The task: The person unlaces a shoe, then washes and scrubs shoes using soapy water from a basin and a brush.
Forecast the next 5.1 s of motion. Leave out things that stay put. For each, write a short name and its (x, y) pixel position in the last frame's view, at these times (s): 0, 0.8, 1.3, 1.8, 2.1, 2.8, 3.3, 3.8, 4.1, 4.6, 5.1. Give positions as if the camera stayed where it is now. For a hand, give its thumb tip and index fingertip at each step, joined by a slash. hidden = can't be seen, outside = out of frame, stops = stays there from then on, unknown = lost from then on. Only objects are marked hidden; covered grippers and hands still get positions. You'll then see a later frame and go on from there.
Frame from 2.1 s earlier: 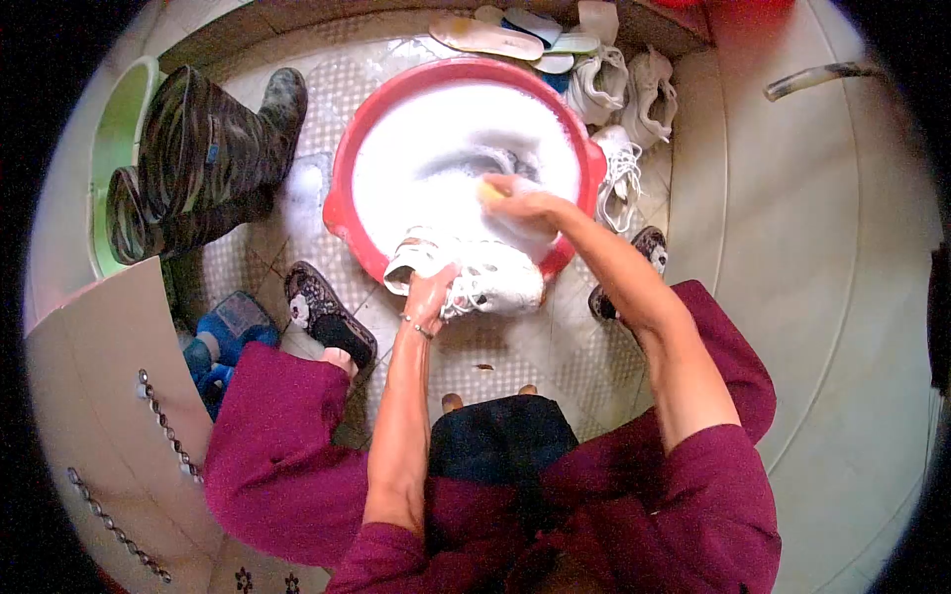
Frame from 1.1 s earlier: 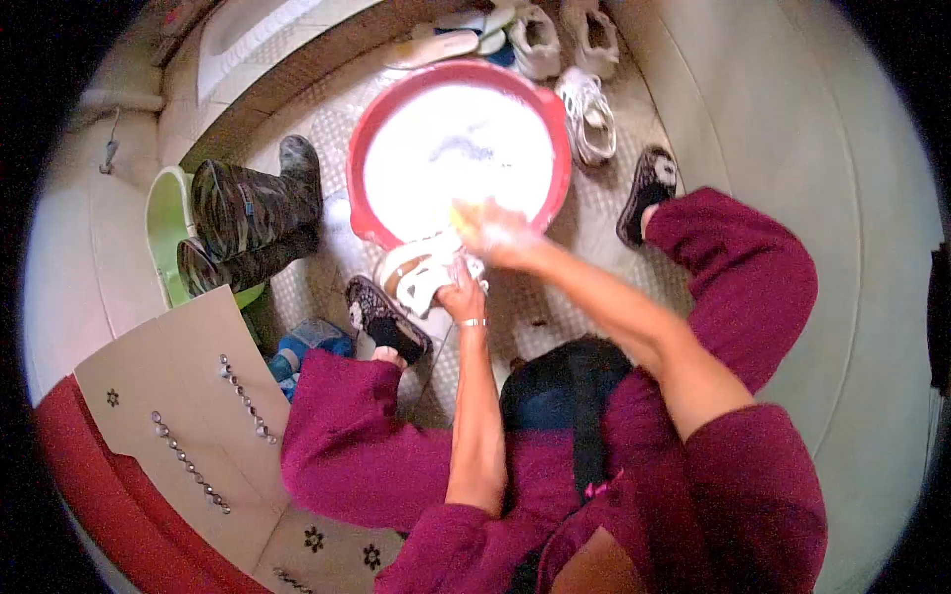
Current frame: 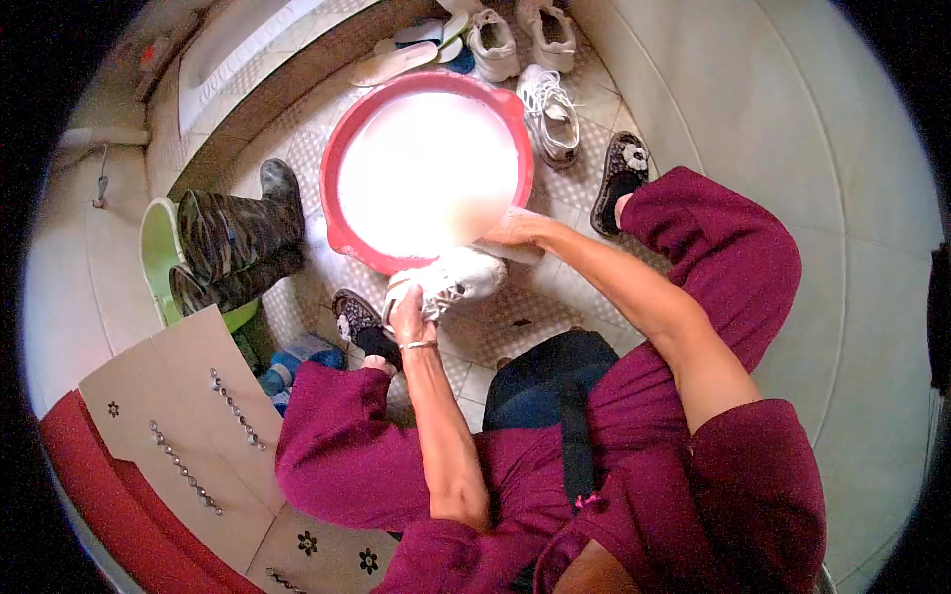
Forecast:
white sneaker with tan heel: (446, 282) (432, 275) (433, 279) (429, 279) (427, 277) (424, 280) (425, 267) (425, 271) (427, 266) (430, 281) (434, 282)
yellow scrub brush: (498, 242) (411, 226) (438, 229) (436, 171) (452, 211) (391, 230) (467, 206) (470, 208) (446, 194) (382, 229) (403, 229)
left hand: (417, 282)/(417, 273) (390, 258)/(397, 260) (386, 266)/(392, 264) (376, 280)/(387, 271) (374, 281)/(385, 275) (380, 265)/(386, 265) (410, 275)/(417, 245) (411, 265)/(424, 253) (412, 253)/(428, 236) (417, 249)/(430, 230) (424, 251)/(433, 233)
right hand: (464, 235)/(451, 208) (412, 237)/(408, 219) (441, 239)/(429, 221) (428, 173)/(429, 171) (451, 212)/(436, 207) (393, 242)/(384, 220) (441, 211)/(439, 177) (448, 210)/(435, 181) (443, 215)/(419, 181) (388, 239)/(373, 217) (402, 236)/(392, 216)

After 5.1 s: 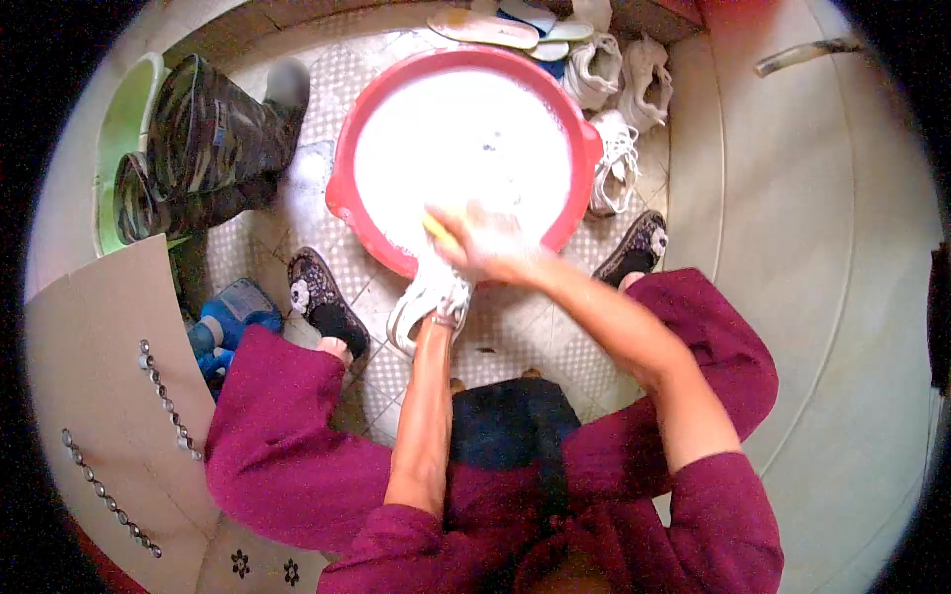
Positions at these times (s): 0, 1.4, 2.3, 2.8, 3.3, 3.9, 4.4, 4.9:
white sneaker with tan heel: (435, 293) (422, 295) (405, 286) (413, 303) (412, 291) (411, 281) (413, 289) (403, 281)
yellow scrub brush: (444, 233) (472, 219) (511, 217) (458, 213) (460, 197) (510, 171) (437, 223) (415, 174)
left hand: (437, 254)/(454, 237) (415, 286)/(426, 269) (410, 284)/(421, 270) (414, 277)/(425, 265) (416, 277)/(428, 265) (411, 269)/(423, 260) (410, 255)/(420, 246) (394, 265)/(384, 266)
right hand: (442, 241)/(435, 210) (467, 234)/(476, 194) (489, 178)/(486, 165) (454, 233)/(453, 202) (452, 216)/(451, 187) (497, 184)/(498, 151) (435, 244)/(429, 203) (412, 201)/(421, 162)

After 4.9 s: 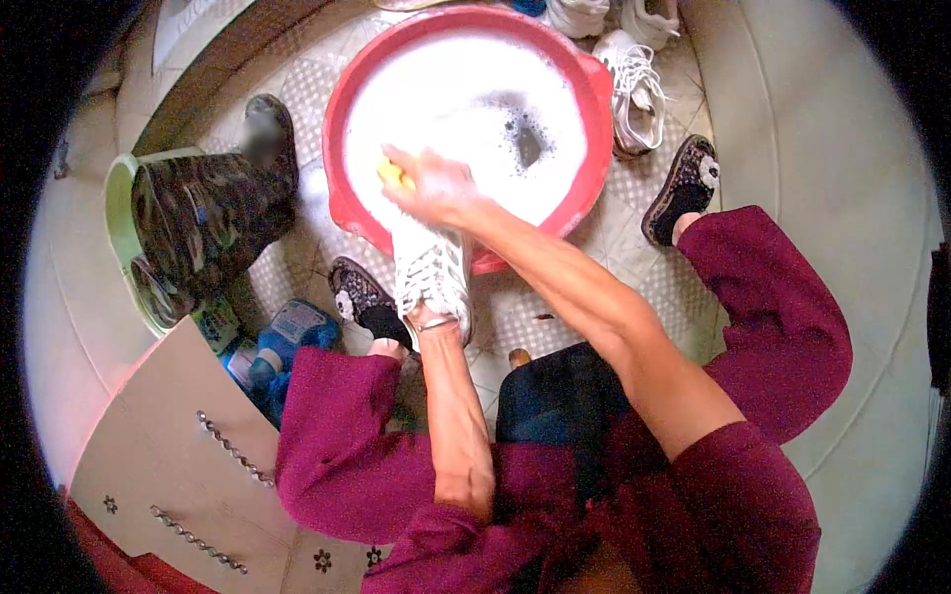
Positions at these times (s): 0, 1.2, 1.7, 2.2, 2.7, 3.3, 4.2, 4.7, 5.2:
white sneaker with tan heel: (432, 273) (428, 271) (433, 275) (435, 282) (437, 277) (433, 275) (441, 265) (440, 255) (436, 272)
yellow scrub brush: (397, 177) (461, 243) (416, 195) (416, 235) (417, 239) (402, 230) (394, 197) (394, 167) (423, 235)
left hand: (419, 261)/(411, 263) (443, 242)/(428, 215) (409, 245)/(423, 224) (415, 230)/(425, 210) (418, 218)/(422, 200) (416, 211)/(416, 191) (430, 206)/(429, 193) (422, 214)/(426, 197) (424, 222)/(429, 204)
right hand: (402, 206)/(401, 161) (448, 248)/(435, 194) (412, 222)/(401, 183) (404, 239)/(381, 198) (412, 253)/(390, 209) (401, 235)/(385, 196) (403, 221)/(383, 184) (406, 179)/(384, 148) (433, 246)/(408, 208)

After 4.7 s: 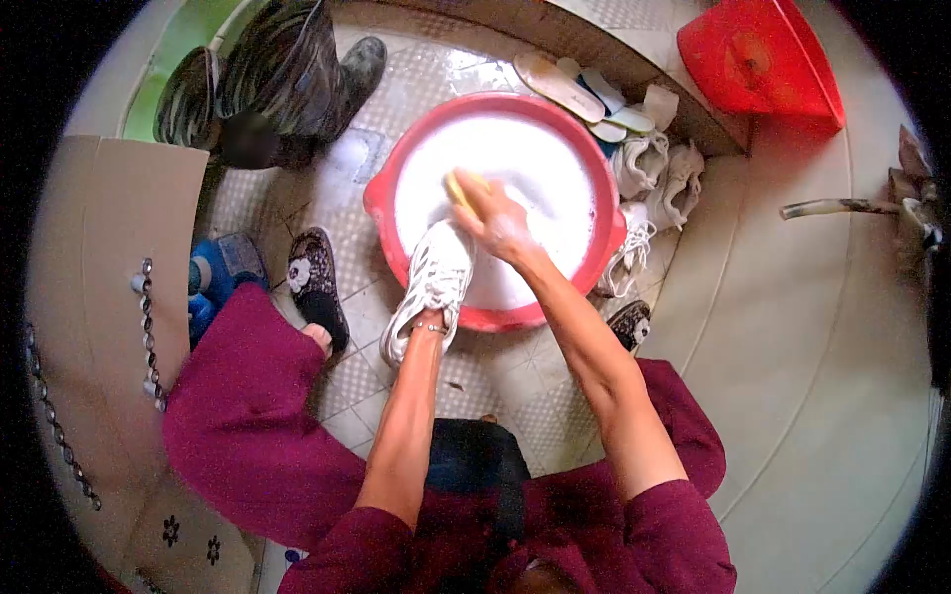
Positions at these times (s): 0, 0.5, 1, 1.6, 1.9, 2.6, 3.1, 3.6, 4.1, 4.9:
white sneaker with tan heel: (434, 287) (423, 299) (431, 293) (419, 309) (417, 307) (429, 302) (449, 288) (441, 284) (441, 293) (425, 293)
yellow scrub brush: (462, 196) (460, 263) (457, 207) (450, 288) (446, 289) (446, 253) (496, 210) (460, 299) (479, 226) (476, 219)
left hand: (445, 245)/(454, 235) (443, 253)/(452, 242) (461, 254)/(461, 243) (441, 258)/(455, 244) (436, 251)/(454, 237) (435, 262)/(449, 246) (433, 271)/(448, 257) (434, 261)/(454, 252) (465, 270)/(467, 253) (447, 285)/(441, 269)
right hand: (464, 211)/(467, 177) (462, 277)/(462, 236) (454, 235)/(457, 196) (451, 299)/(458, 255) (442, 302)/(450, 255) (443, 266)/(454, 226) (486, 222)/(503, 184) (454, 325)/(456, 277) (467, 242)/(491, 204) (471, 240)/(488, 211)

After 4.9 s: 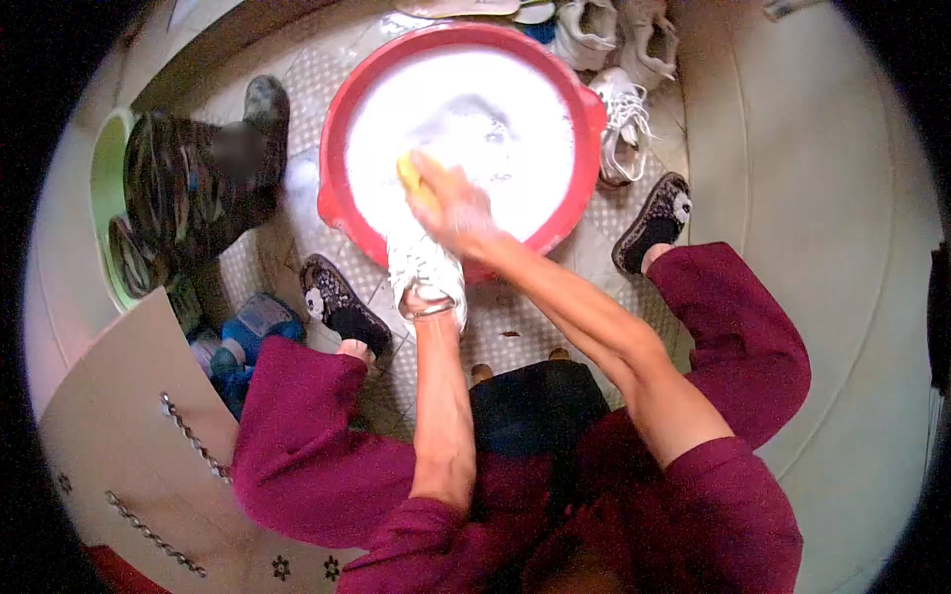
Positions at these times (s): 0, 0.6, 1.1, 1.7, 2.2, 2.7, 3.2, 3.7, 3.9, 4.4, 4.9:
yellow scrub brush: (416, 181) (502, 149) (422, 190) (457, 219) (416, 164) (464, 217) (464, 202) (401, 158) (462, 201) (470, 165) (415, 220)
left hand: (442, 249)/(430, 236) (423, 243)/(423, 244) (427, 249)/(423, 253) (436, 255)/(420, 242) (432, 253)/(420, 240) (443, 242)/(426, 230) (459, 230)/(437, 205) (440, 240)/(431, 241) (449, 223)/(433, 200) (442, 225)/(437, 203) (435, 228)/(441, 206)
right hand: (420, 205)/(427, 166) (484, 158)/(498, 131) (417, 207)/(424, 165) (440, 240)/(447, 190) (411, 180)/(416, 147) (460, 242)/(458, 196) (463, 219)/(460, 176) (405, 181)/(400, 148) (455, 213)/(453, 170) (466, 180)/(473, 152) (416, 240)/(411, 195)

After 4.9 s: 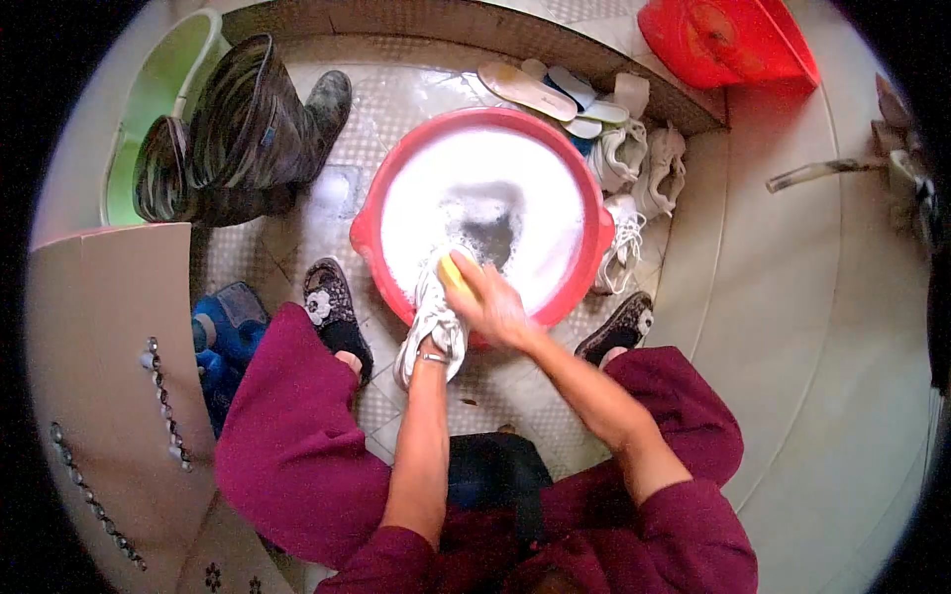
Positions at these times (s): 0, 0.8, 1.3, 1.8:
white sneaker with tan heel: (431, 319) (441, 315) (445, 306) (466, 325)
yellow scrub brush: (455, 275) (457, 227) (481, 222) (523, 328)
left hand: (457, 287)/(465, 270) (465, 297)/(468, 279) (465, 291)/(464, 270) (485, 319)/(495, 291)
right hand: (453, 292)/(457, 252) (455, 244)/(463, 211) (477, 230)/(490, 207) (533, 302)/(532, 283)

